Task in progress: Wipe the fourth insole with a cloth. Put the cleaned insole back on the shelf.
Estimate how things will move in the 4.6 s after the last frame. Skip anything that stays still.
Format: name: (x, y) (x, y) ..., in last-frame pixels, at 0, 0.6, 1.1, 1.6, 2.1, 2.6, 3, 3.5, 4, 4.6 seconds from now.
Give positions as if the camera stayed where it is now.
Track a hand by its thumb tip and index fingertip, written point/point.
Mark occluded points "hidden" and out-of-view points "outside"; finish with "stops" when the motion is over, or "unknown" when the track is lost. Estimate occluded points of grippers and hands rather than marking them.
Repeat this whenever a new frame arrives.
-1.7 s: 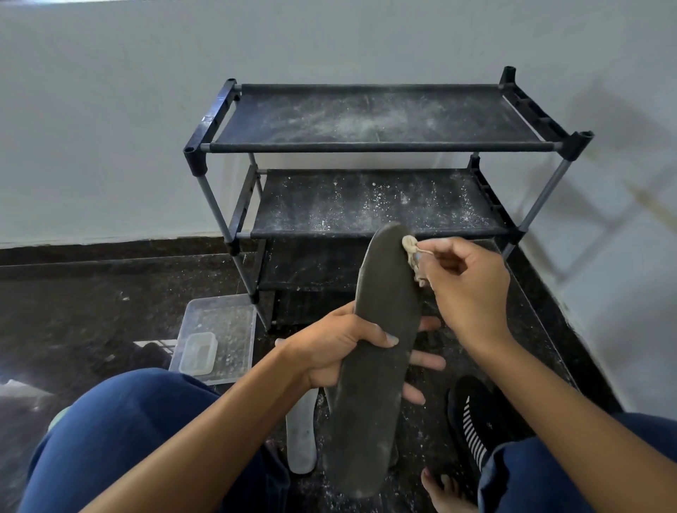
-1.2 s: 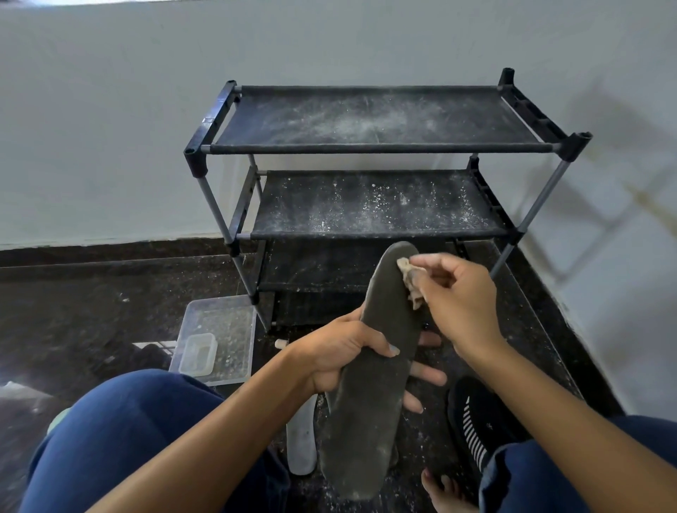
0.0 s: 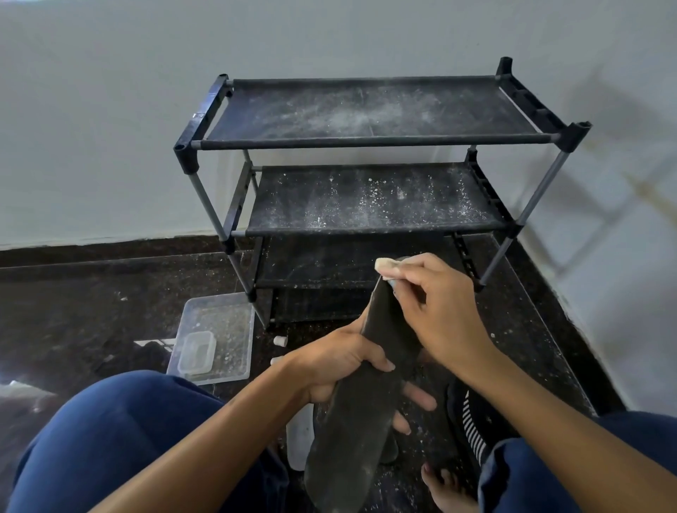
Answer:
dark grey insole: (367, 393) (350, 338) (397, 361) (411, 393) (410, 391) (406, 382) stops
small beige cloth: (388, 269) (392, 367) (415, 397) (426, 432) (425, 428) (328, 322) (194, 308) (200, 346) (200, 358) (200, 358)
left hand: (398, 370)/(422, 300) (352, 326)/(362, 326) (398, 375)/(401, 378) (407, 429)/(415, 428) (405, 426)/(412, 430) (328, 326)/(329, 328) (194, 308)/(185, 309) (198, 343)/(196, 354) (205, 312)/(197, 315) (293, 400)/(278, 407)
right hand: (396, 274)/(380, 262) (388, 357)/(374, 351) (406, 382)/(406, 382) (417, 408)/(422, 407) (422, 409)/(431, 408) (329, 317)/(328, 319) (216, 317)/(206, 312) (224, 352)/(220, 350) (259, 327)/(256, 331) (343, 412)/(350, 416)

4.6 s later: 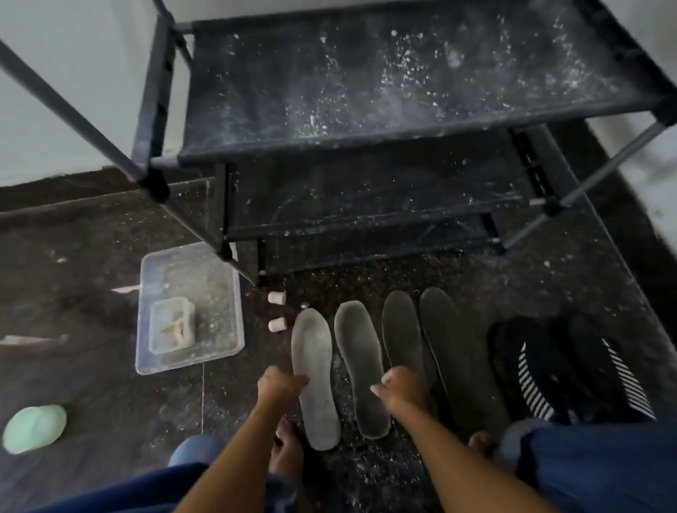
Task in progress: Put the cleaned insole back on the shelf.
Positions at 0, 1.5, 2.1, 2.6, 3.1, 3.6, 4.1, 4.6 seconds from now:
dark grey insole: (452, 358) (452, 358) (452, 358) (452, 358) (452, 358) (450, 351) (447, 359) (555, 266)
dark grey insole: (405, 349) (405, 349) (405, 349) (405, 349) (405, 349) (408, 355) (412, 357) (457, 267)
light grey insole: (315, 378) (312, 303) (274, 69) (282, 82) (277, 87) stops
grey insole with pale edge: (362, 368) (395, 314) (365, 96) (358, 82) (346, 83) stops
left hand: (305, 378)/(288, 385) (297, 327)/(305, 317) (244, 106)/(261, 97) (254, 87)/(258, 94) (311, 267)/(311, 262) (404, 364)/(388, 366) (400, 366)/(399, 361) (441, 294)/(440, 288)
right hand: (370, 386)/(379, 389) (419, 327)/(406, 324) (397, 91)/(398, 101) (381, 67)/(393, 80) (506, 216)/(500, 217) (446, 349)/(465, 349) (456, 363)/(461, 353) (570, 276)/(555, 264)

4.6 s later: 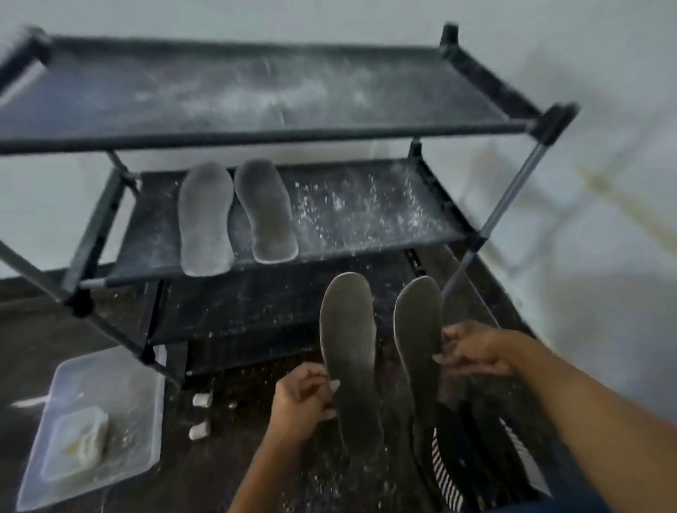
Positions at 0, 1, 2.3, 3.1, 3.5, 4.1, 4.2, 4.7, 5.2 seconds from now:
dark grey insole: (422, 354) (385, 201) stops
dark grey insole: (351, 360) (342, 205) (343, 212) stops
black sneaker with white stripes: (460, 465) (460, 465) (461, 475) (502, 497) (590, 364) outside (214, 28) (209, 84) (221, 59)
black sneaker with white stripes: (516, 460) (516, 460) (515, 465) (577, 501) outside outside (330, 29) (299, 77) (299, 69)
left hand: (335, 385)/(334, 380) (326, 210)/(323, 214) outside (530, 467)/(508, 460) outside outside outside (180, 18)/outside (90, 353)/(94, 356)
right hand: (435, 362)/(425, 352) (393, 193)/(402, 195) outside (561, 470)/(542, 449) outside outside outside (292, 19)/outside (150, 369)/(162, 376)

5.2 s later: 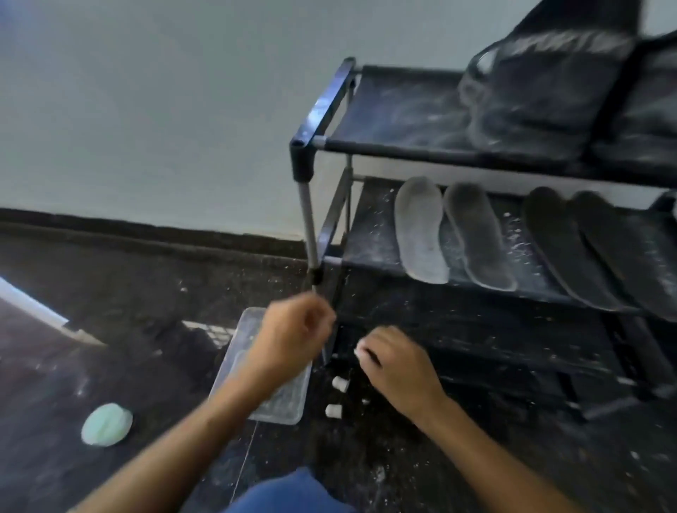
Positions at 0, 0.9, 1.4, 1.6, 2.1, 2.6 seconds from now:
small white cap: (341, 384) (335, 376) (277, 383) stops
tiny greyish piece: (366, 401) (366, 401) (366, 401) (366, 401) (363, 400) (287, 390)
left hand: (326, 317)/(331, 321) (329, 409)/(332, 411) (272, 393)/(273, 392) (272, 392)/(271, 392) (314, 398)/(319, 389) (262, 394)/(273, 388)
right hand: (360, 348)/(363, 357) (332, 384)/(333, 363) (275, 385)/(273, 379) (282, 391)/(276, 380) (358, 405)/(360, 395) (287, 392)/(283, 390)

